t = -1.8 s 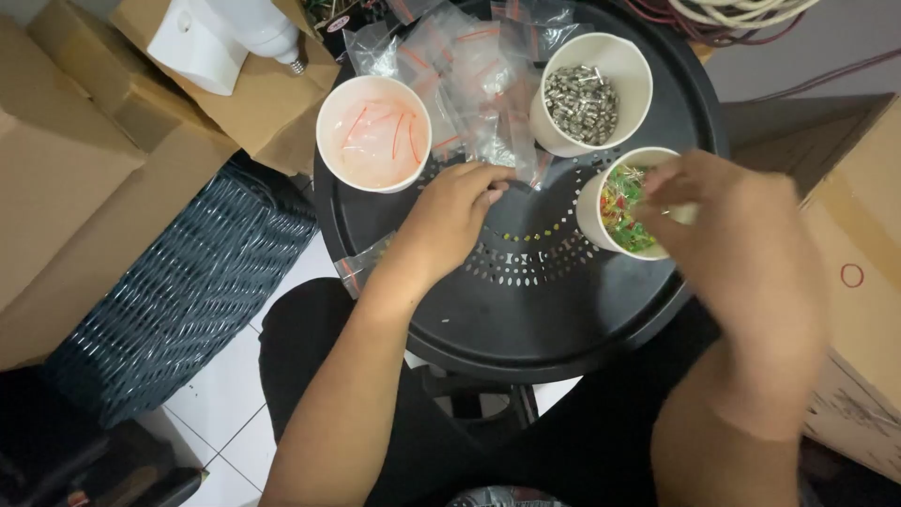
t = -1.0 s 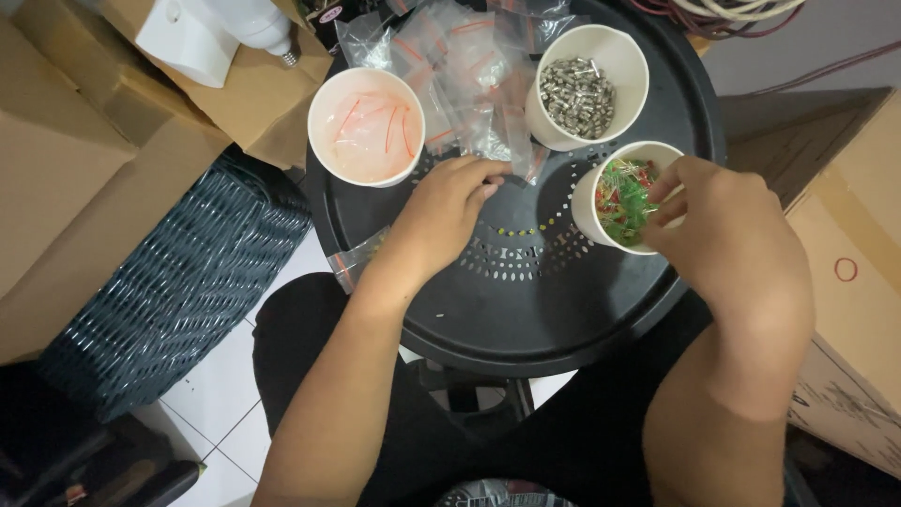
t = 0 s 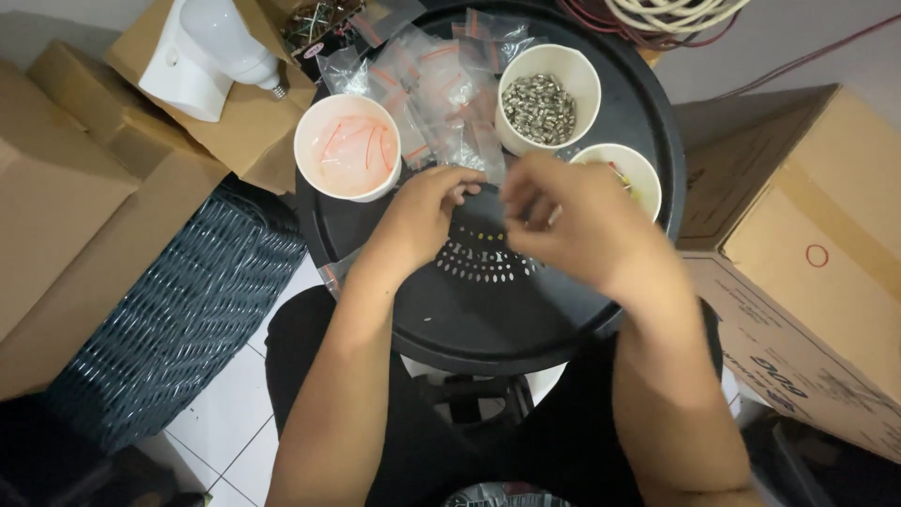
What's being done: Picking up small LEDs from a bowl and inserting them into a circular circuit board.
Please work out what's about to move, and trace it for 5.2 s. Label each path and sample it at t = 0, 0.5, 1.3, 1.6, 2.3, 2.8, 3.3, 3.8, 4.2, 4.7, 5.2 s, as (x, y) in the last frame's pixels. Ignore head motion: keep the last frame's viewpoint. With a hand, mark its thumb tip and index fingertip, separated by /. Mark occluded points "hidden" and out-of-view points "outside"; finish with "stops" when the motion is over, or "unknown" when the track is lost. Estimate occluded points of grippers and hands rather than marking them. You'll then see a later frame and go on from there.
paper cup of colored LEDs: (617, 183) (617, 183) (617, 183) (617, 183) (617, 183) (586, 196) (599, 170) (587, 172) stops
left hand: (441, 199)/(487, 183) (454, 187)/(485, 168) (454, 186)/(485, 170) (454, 185)/(484, 170) (454, 184)/(484, 170) (459, 181)/(484, 170) (462, 179)/(484, 169) (452, 182)/(484, 170) stops
right hand: (520, 231)/(509, 210) (487, 226)/(478, 213) (489, 225)/(475, 212) (489, 226)/(475, 212) (488, 225)/(473, 218) (548, 219)/(573, 207) (549, 193)/(564, 193) (655, 173)/(629, 181) (612, 221)/(612, 215) (630, 210)/(620, 181) (621, 187)/(620, 171)

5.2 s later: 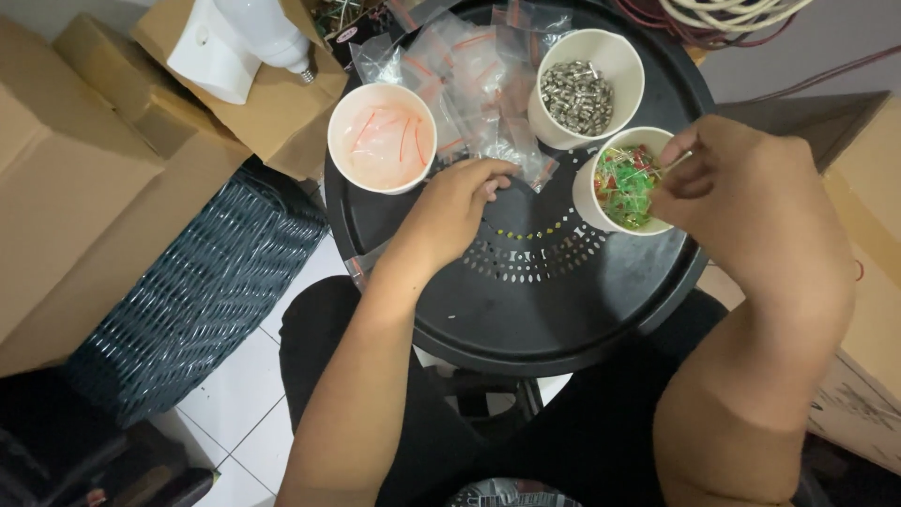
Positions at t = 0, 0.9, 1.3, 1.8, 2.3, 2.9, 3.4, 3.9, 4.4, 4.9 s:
left hand: (484, 182)/(518, 171) (464, 182)/(509, 164) (461, 174)/(507, 154) (474, 180)/(510, 167) (475, 198)/(517, 188) (486, 195)/(508, 186) (483, 197)/(516, 179) (446, 211)/(512, 174) (465, 192)/(512, 171) (468, 195)/(513, 171)
right hand: (667, 196)/(667, 179) (509, 221)/(492, 200) (498, 224)/(486, 208) (518, 196)/(524, 179) (605, 186)/(604, 180) (607, 191)/(609, 180) (642, 146)/(635, 154) (506, 207)/(497, 203) (496, 210)/(488, 207) (497, 214)/(487, 213)

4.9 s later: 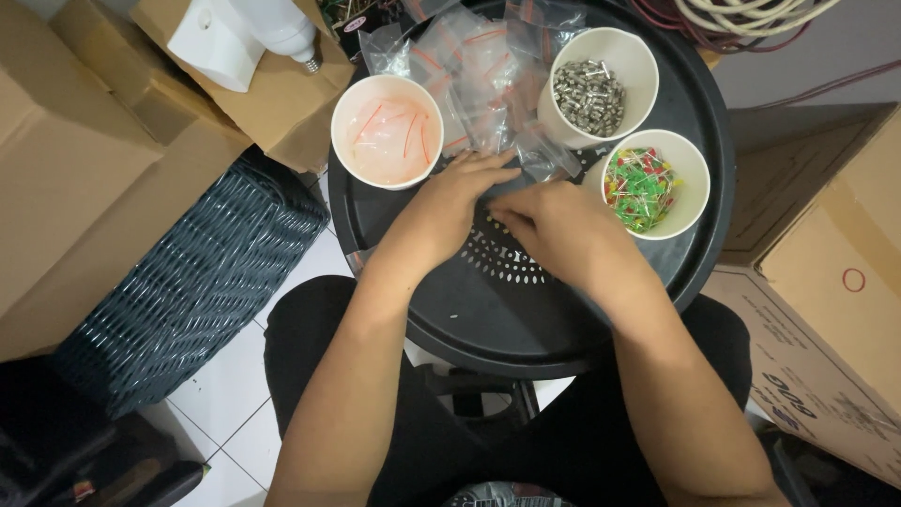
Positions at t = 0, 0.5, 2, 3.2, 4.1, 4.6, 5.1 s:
left hand: (474, 192)/(521, 170) (456, 202)/(521, 172) (448, 206)/(520, 173) (466, 195)/(513, 172) (457, 207)/(483, 211) (468, 201)/(506, 201) (499, 177)/(517, 165)
right hand: (505, 213)/(493, 211) (674, 144)/(654, 146) (565, 187)/(558, 171) (517, 201)/(503, 193) (597, 132)/(597, 121) (592, 137)/(588, 126) (593, 140)/(589, 131)

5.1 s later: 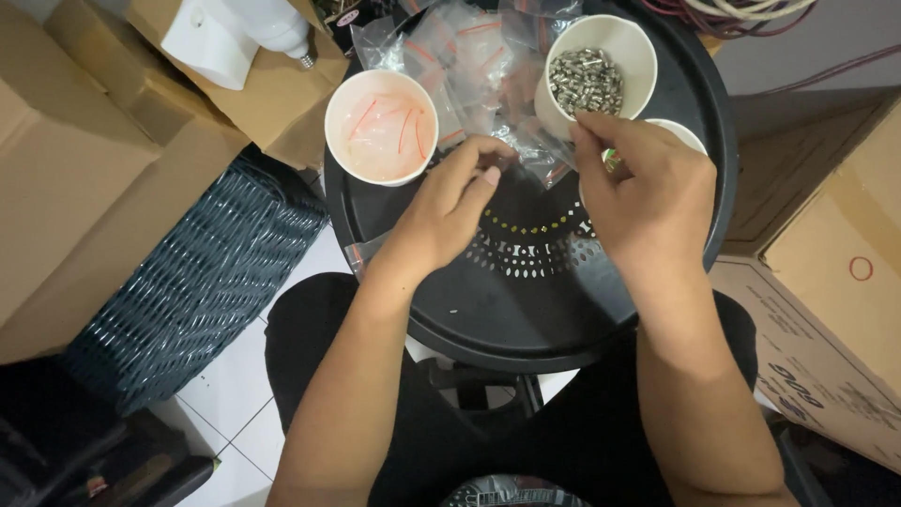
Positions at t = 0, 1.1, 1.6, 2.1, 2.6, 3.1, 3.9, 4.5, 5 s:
small clear zip bag: (542, 155) (542, 155) (529, 154) (524, 161) (505, 178) (506, 175) (514, 167) (528, 160) (531, 163)
left hand: (493, 171)/(512, 158) (497, 160)/(504, 157) (500, 156)/(512, 122) (495, 148)/(525, 135) (480, 157)/(528, 133) (504, 180)/(515, 133) (517, 168)/(515, 136) (522, 170)/(509, 125) (520, 170)/(511, 126)
right hand: (587, 131)/(584, 121) (566, 143)/(578, 135) (560, 145)/(568, 148) (547, 158)/(544, 161) (528, 191)/(515, 189) (538, 173)/(533, 148) (538, 162)/(535, 154) (521, 207)/(514, 197) (490, 212)/(488, 207)

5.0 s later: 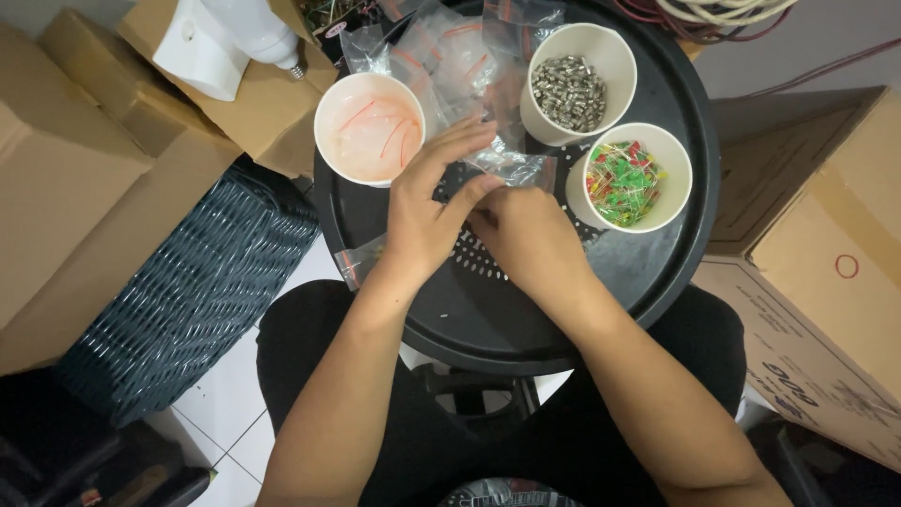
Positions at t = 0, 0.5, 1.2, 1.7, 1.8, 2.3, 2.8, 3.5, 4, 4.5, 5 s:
left hand: (504, 175)/(494, 131) (498, 174)/(489, 120) (508, 188)/(503, 142) (505, 187)/(507, 146) (507, 190)/(506, 148) (485, 164)/(497, 123) (486, 164)/(492, 119) (502, 178)/(500, 130) (515, 196)/(506, 144) (502, 182)/(492, 127) (479, 167)/(492, 128)
right hand: (478, 217)/(477, 211) (486, 206)/(498, 200) (524, 171)/(527, 165) (516, 181)/(512, 163) (517, 181)/(514, 162) (529, 216)/(533, 221) (487, 217)/(485, 212) (533, 191)/(541, 182) (531, 176)/(534, 167) (545, 154)/(540, 164) (478, 229)/(481, 215)

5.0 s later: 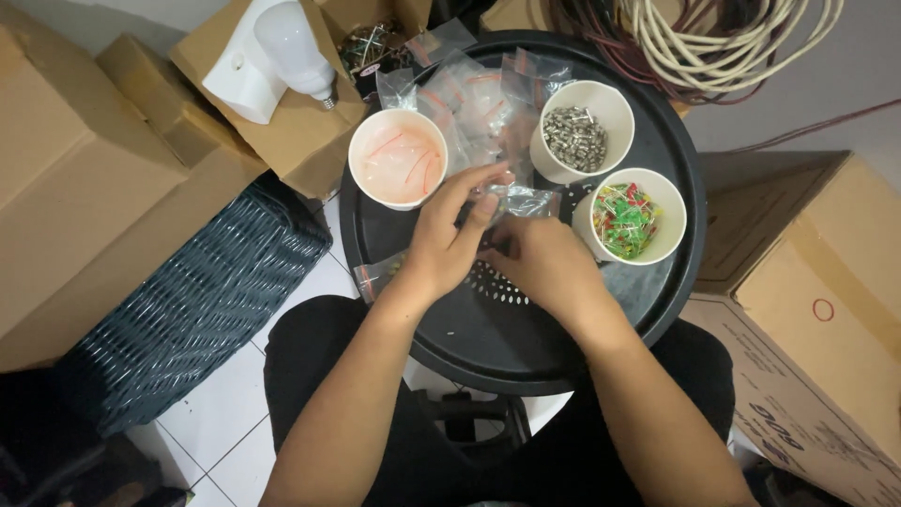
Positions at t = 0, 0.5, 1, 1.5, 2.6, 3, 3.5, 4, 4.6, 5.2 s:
left hand: (497, 197)/(509, 164) (506, 199)/(510, 161) (528, 226)/(517, 176) (526, 226)/(519, 176) (497, 194)/(505, 159) (523, 218)/(510, 172) (528, 222)/(519, 179) (527, 221)/(517, 175) (490, 190)/(508, 161) (486, 189)/(504, 159)
right hand: (488, 253)/(491, 242) (529, 211)/(525, 200) (539, 191)/(539, 184) (530, 197)/(530, 189) (504, 259)/(504, 249) (546, 208)/(548, 203) (542, 205)/(540, 195) (535, 204)/(531, 197) (512, 254)/(509, 253) (519, 243)/(517, 234)

